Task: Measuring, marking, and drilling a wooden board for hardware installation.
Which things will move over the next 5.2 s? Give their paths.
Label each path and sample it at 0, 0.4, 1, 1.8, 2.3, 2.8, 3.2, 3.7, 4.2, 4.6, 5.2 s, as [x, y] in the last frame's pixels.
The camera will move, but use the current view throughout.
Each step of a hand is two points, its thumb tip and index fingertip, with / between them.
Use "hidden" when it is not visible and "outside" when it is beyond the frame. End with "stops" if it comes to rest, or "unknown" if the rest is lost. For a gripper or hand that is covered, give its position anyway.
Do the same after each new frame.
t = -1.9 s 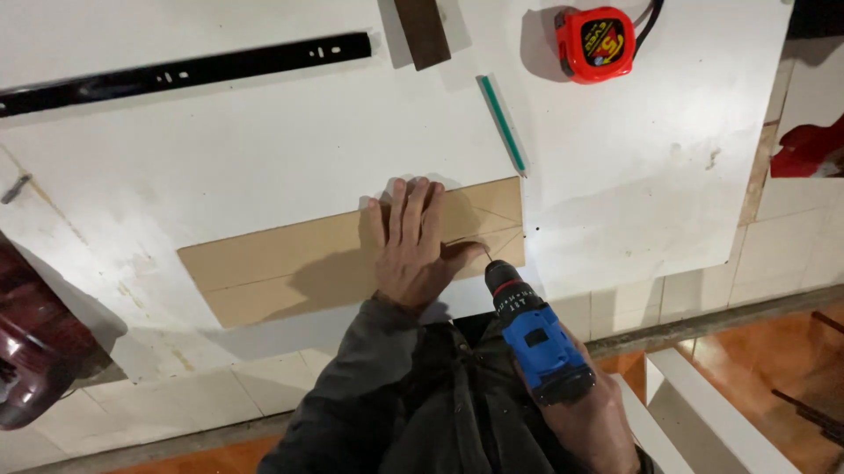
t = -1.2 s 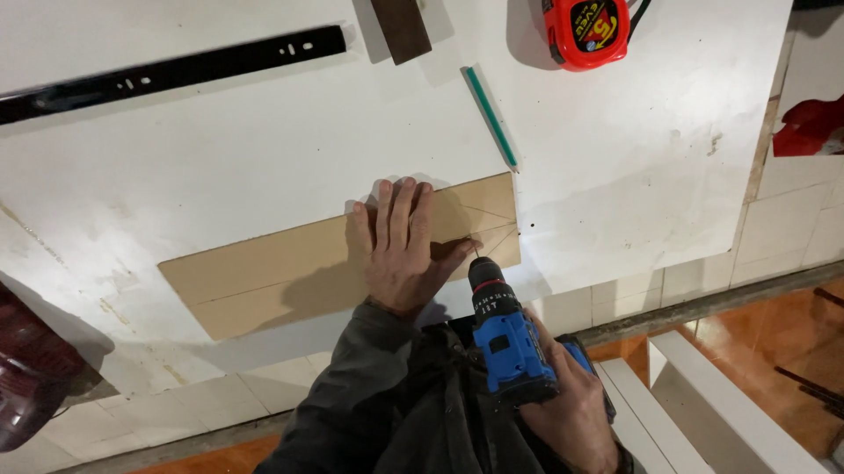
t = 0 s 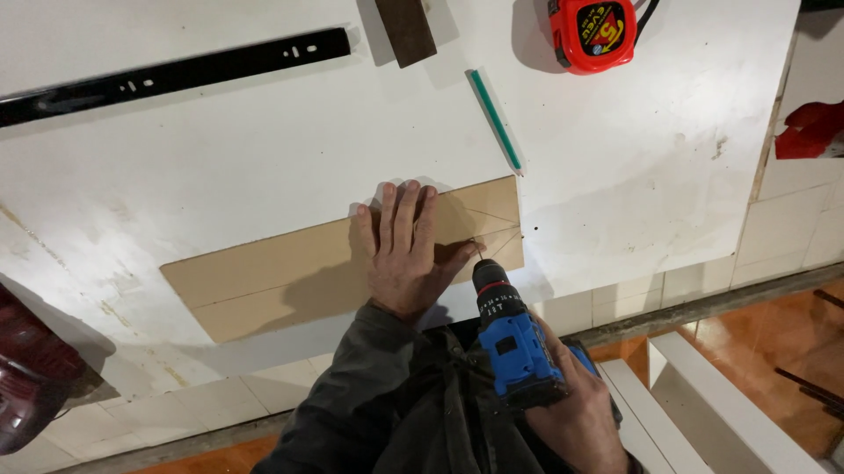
blue cordless drill: [514, 345] [524, 337] [545, 316] [545, 316] [547, 314] [545, 311] [546, 310] [600, 342] [565, 351] [398, 392] [251, 394]
left hand: [479, 246]/[429, 192] [466, 270]/[435, 232] [484, 319]/[458, 273] [484, 313]/[464, 273] [484, 313]/[464, 274] [484, 314]/[465, 273] [485, 314]/[465, 274] [500, 314]/[447, 259] [482, 353]/[476, 326] [351, 348]/[339, 331] [186, 316]/[157, 304]
right hand: [522, 390]/[542, 314] [536, 388]/[550, 304] [536, 362]/[569, 374] [536, 361]/[566, 379] [532, 356]/[564, 380] [530, 351]/[564, 376] [533, 350]/[564, 369] [570, 384]/[593, 377] [557, 412]/[577, 383] [416, 440]/[415, 366] [266, 432]/[265, 370]

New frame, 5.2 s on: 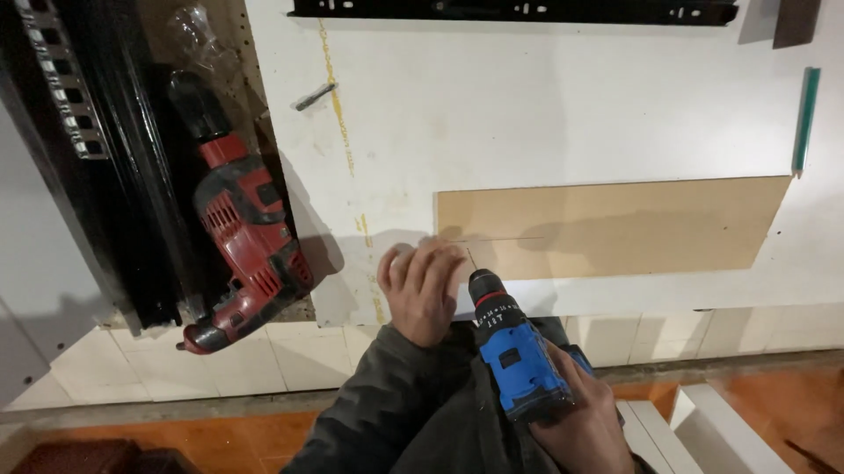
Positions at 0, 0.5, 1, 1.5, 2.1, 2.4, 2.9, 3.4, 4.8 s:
blue cordless drill: [516, 358] [511, 357] [513, 355] [515, 347] [519, 332] [522, 327] [524, 325] [523, 325] [607, 408]
left hand: [456, 268]/[451, 249] [465, 251]/[432, 241] [467, 249]/[428, 240] [466, 249]/[426, 241] [468, 286]/[451, 266] [456, 294]/[460, 277] [451, 294]/[459, 276] [451, 295]/[459, 275] [485, 328]/[517, 322]
right hand: [529, 400]/[543, 336] [520, 395]/[538, 337] [522, 397]/[539, 334] [524, 394]/[540, 334] [517, 381]/[539, 332] [519, 380]/[543, 333] [522, 373]/[545, 336] [521, 372]/[547, 334] [529, 376]/[527, 369]

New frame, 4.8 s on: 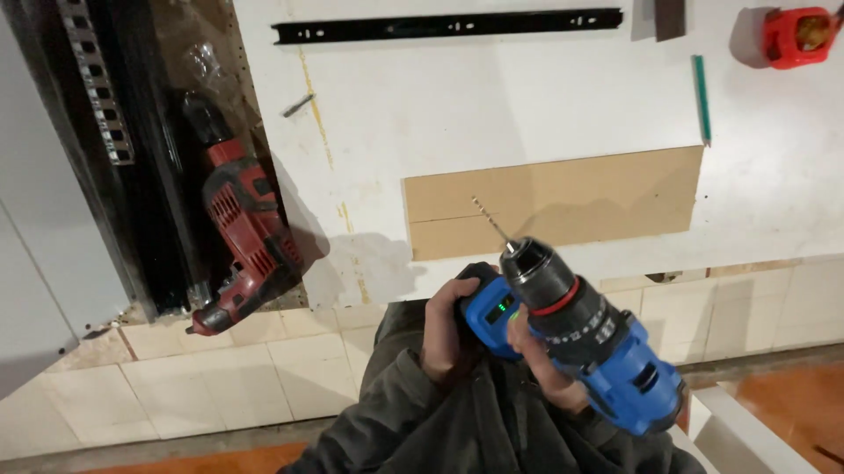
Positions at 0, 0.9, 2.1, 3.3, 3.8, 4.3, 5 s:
blue cordless drill: [587, 340] [656, 372] [649, 296] [516, 311] [500, 299] [504, 299] [509, 283]
left hand: [469, 280]/[498, 275] [480, 352]/[502, 338] [408, 251]/[481, 297] [445, 234]/[418, 226] [452, 220]/[408, 214] [454, 218]/[405, 215] [449, 236]/[422, 223]
right hand: [515, 326]/[513, 322] [593, 404]/[584, 397] [584, 298]/[568, 266] [519, 336]/[524, 289] [507, 325]/[511, 273] [510, 331]/[518, 277] [511, 310]/[521, 275]

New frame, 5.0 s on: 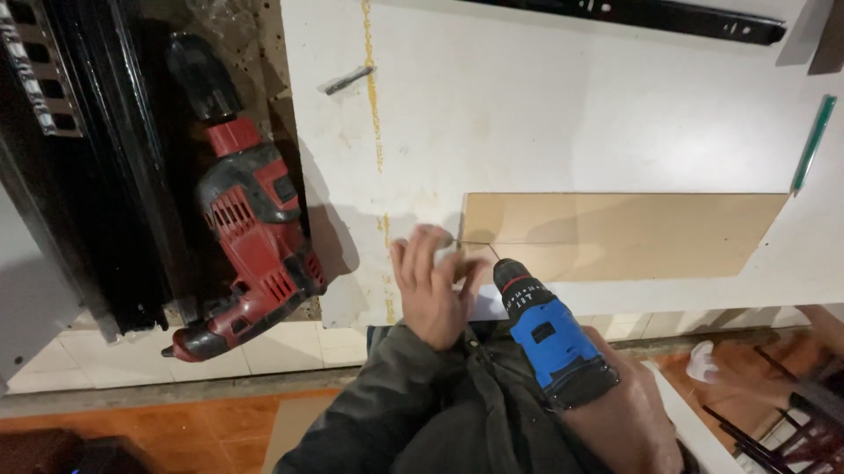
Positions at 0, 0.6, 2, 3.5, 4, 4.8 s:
blue cordless drill: [551, 338] [556, 328] [611, 357] outside outside outside
thin tan board with a white side: [620, 237] [620, 237] [620, 237] [620, 237] [620, 237] [597, 234]
left hand: [484, 264]/[459, 249] [464, 304]/[475, 277] [463, 294]/[473, 275] [610, 336]/[608, 323] [609, 337]/[600, 325] [579, 293]/[658, 219]
right hand: [550, 372]/[567, 332] [556, 379]/[568, 328] [590, 394]/[572, 369] outside outside [726, 292]/[764, 259]

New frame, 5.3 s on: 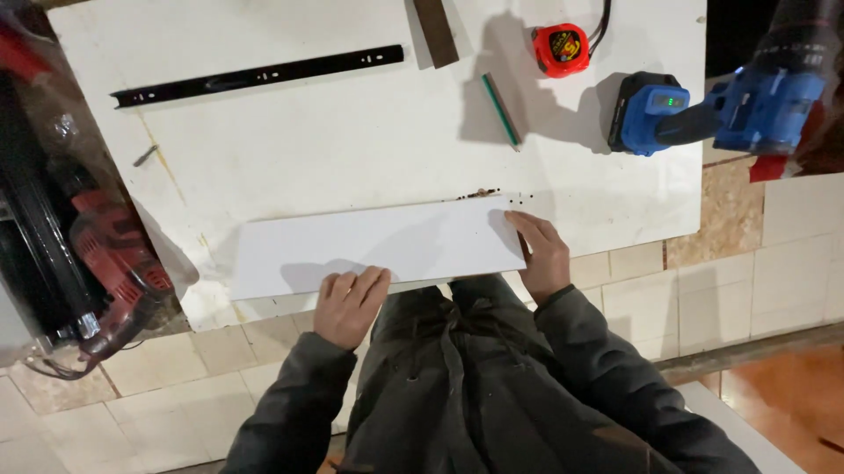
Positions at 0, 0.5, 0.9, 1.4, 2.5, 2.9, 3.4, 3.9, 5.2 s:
thin tan board with a white side: [380, 249] [377, 258] [369, 267] [358, 246] [338, 251] stops
green pencil: [502, 111] [502, 111] [502, 111] [489, 105] [429, 26] [433, 39] [450, 19] outside outside
black drawer slide rail: [259, 76] [259, 76] [259, 76] [259, 76] [237, 83] [112, 82] outside hidden hidden
dark metal carpenter's square: [435, 32] [435, 32] [435, 32] [435, 32] outside outside [411, 1] outside outside
left hand: [378, 287]/[383, 275] [366, 296]/[369, 282] [353, 300]/[355, 287] [330, 231]/[336, 214] [212, 98]/[204, 74] [73, 131]/[52, 110] outside [18, 222]/outside outside
right hand: [520, 239]/[509, 213] [500, 256]/[486, 245] [482, 283]/[471, 263] [486, 162]/[497, 140] [383, 53]/[419, 38] [396, 77]/[428, 61] [419, 67]/[441, 59] [409, 16]/[448, 9] outside

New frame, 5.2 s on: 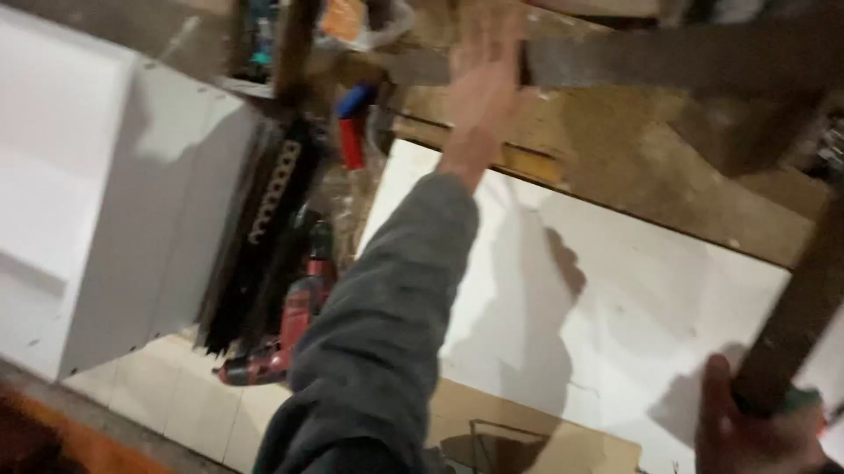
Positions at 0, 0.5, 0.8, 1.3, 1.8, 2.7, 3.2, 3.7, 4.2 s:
green pencil: [799, 399] [712, 343] [665, 312] [593, 266] [539, 207] [540, 136] stops
dark metal carpenter's square: [738, 59] [407, 110] outside outside hidden hidden hidden hidden hidden
wooden-handled hammer: [508, 154] [508, 154] [508, 154] [508, 154] [508, 154] [487, 140] [515, 100] [534, 101] hidden
left hand: [521, 88]/[510, 13] [345, 203]/[287, 132] [27, 255]/outside outside [66, 294]/[58, 271] [398, 328]/[397, 308] [391, 328]/[390, 307] [405, 293]/[402, 277] [421, 265]/[417, 263]

